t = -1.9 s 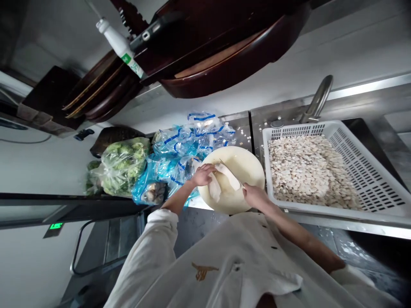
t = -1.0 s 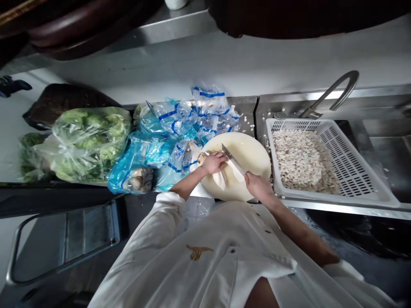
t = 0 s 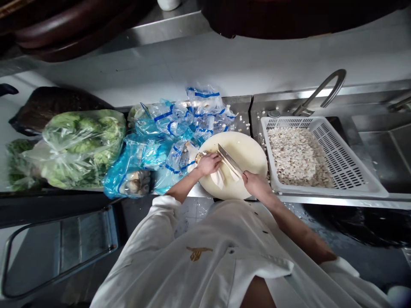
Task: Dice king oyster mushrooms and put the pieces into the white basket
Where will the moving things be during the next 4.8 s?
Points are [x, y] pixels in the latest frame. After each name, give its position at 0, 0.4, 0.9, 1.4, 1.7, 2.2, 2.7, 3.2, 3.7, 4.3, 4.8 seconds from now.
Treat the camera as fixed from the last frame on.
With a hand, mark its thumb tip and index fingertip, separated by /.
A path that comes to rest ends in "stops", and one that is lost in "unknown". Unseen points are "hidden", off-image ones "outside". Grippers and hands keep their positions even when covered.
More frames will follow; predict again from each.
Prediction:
steel cleaver: [229, 160] [227, 159] [226, 155] [227, 162] [230, 162] [238, 160] [236, 164] [231, 161] [226, 160] [225, 161] [230, 163]
cut king oyster mushroom: [231, 169] [229, 165] [228, 161] [235, 159] [235, 159] [235, 159] [235, 159] [232, 165] stops
king oyster mushroom slab: [218, 177] [218, 177] [218, 177] [214, 171] [217, 169] [227, 166] [228, 171] stops
left hand: [220, 164]/[222, 162] [218, 163]/[219, 161] [215, 159]/[217, 159] [205, 162]/[208, 154] [214, 174]/[211, 160] [209, 172]/[212, 167] [229, 170]/[224, 164] [227, 174]/[226, 164] [225, 170]/[226, 163] [223, 168]/[225, 163] [221, 170]/[224, 164]
right hand: [243, 176]/[245, 179] [240, 174]/[241, 178] [237, 171]/[237, 175] [238, 178]/[238, 182] [241, 176]/[241, 180] [250, 176]/[250, 178] [246, 180]/[247, 182] [244, 175]/[245, 178] [238, 174]/[240, 177] [236, 175]/[239, 177] [242, 177]/[245, 180]

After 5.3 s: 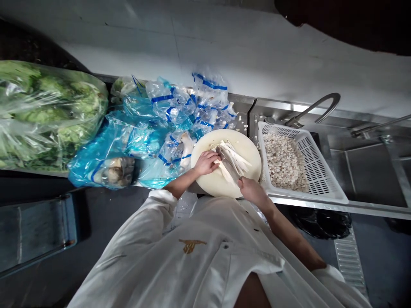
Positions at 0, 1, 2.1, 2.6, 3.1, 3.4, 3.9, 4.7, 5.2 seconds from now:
steel cleaver: [229, 163] [224, 160] [223, 155] [221, 154] [224, 168] [226, 168] [225, 163] [230, 170] [225, 172]
left hand: [219, 164]/[221, 160] [214, 163]/[217, 158] [211, 158]/[213, 157] [212, 159]/[215, 157] [207, 165]/[206, 163] [212, 168]/[213, 164] [211, 168]/[211, 166] [203, 169]/[210, 168] [211, 175]/[213, 171]
right hand: [236, 179]/[238, 183] [235, 176]/[236, 180] [233, 171]/[234, 176] [232, 169]/[233, 174] [238, 184]/[239, 189] [240, 185]/[241, 190] [241, 182]/[240, 187] [243, 188]/[244, 193] [239, 186]/[240, 191]

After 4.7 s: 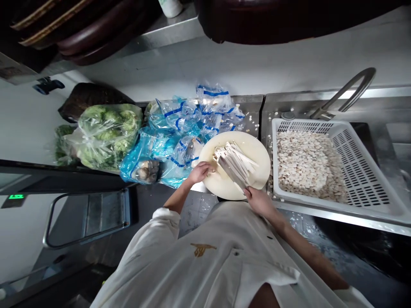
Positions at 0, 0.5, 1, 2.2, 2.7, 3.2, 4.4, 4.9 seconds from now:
steel cleaver: [232, 172] [227, 174] [228, 171] [225, 169] [223, 170] [226, 165] [238, 166] [251, 154]
cut king oyster mushroom: [237, 161] [237, 161] [237, 161] [237, 161] [237, 161] [238, 163] [225, 159] [227, 163]
left hand: [207, 171]/[213, 169] [214, 176]/[216, 172] [214, 172]/[217, 170] [212, 174]/[216, 171] [211, 175]/[214, 171] [213, 159]/[219, 158] [232, 156]/[219, 149] [234, 159]/[219, 145]
right hand: [244, 190]/[247, 196] [241, 188]/[243, 193] [240, 187]/[243, 192] [237, 184]/[240, 189] [237, 186]/[239, 190] [235, 178]/[238, 187] [239, 187]/[236, 186] [255, 179]/[254, 177]

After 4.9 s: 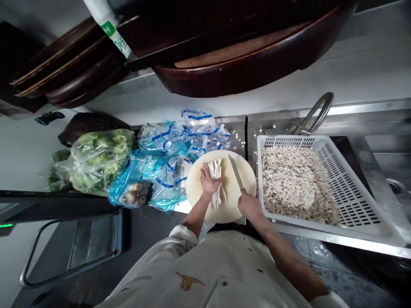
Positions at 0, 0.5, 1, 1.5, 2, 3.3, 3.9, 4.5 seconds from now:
steel cleaver: [236, 173] [233, 170] [231, 168] [221, 167] [226, 167] [218, 169] [215, 173] [212, 178]
left hand: [221, 177]/[206, 164] [224, 178]/[217, 164] [223, 185]/[219, 168] [222, 177]/[223, 171] [218, 169]/[217, 165] [217, 190]/[218, 177] [212, 190]/[213, 179] [209, 192]/[210, 182]

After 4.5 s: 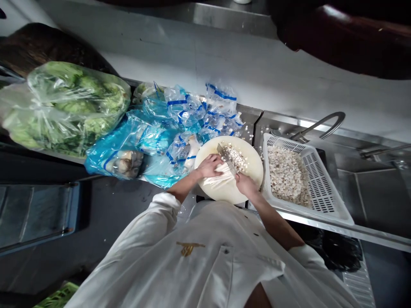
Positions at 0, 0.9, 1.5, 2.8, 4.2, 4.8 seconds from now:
steel cleaver: [228, 162] [226, 162] [221, 165] [218, 167] [222, 162] [217, 164]
cut king oyster mushroom: [225, 171] [224, 168] [223, 168] [224, 165] [236, 159] [229, 161]
left hand: [222, 174]/[223, 165] [217, 177]/[219, 168] [215, 177]/[216, 170] [212, 179]/[214, 171] [221, 178]/[221, 172] [217, 180]/[218, 177]
right hand: [239, 175]/[239, 178] [234, 178]/[235, 181] [230, 180]/[232, 182] [225, 183]/[228, 187] [234, 179]/[234, 182] [227, 180]/[229, 182]

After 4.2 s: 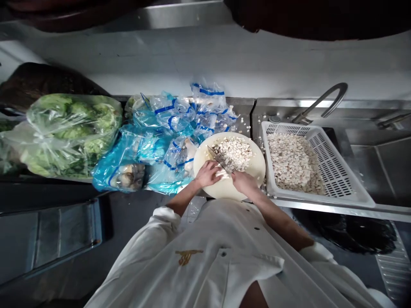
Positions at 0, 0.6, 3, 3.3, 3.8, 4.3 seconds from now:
steel cleaver: [219, 160] [215, 163] [252, 179] [236, 189] [335, 172] [280, 157]
cut king oyster mushroom: [232, 155] [225, 158] [226, 152] [235, 151] [265, 157] [249, 150]
left hand: [222, 177]/[221, 170] [217, 179]/[218, 175] [244, 178]/[244, 167] [238, 173]/[237, 166] [320, 145]/[321, 142] [258, 137]/[253, 133]
right hand: [234, 176]/[235, 179] [227, 178]/[230, 179] [253, 194]/[257, 205] [238, 196]/[242, 203] [329, 193]/[327, 197] [280, 179]/[275, 182]

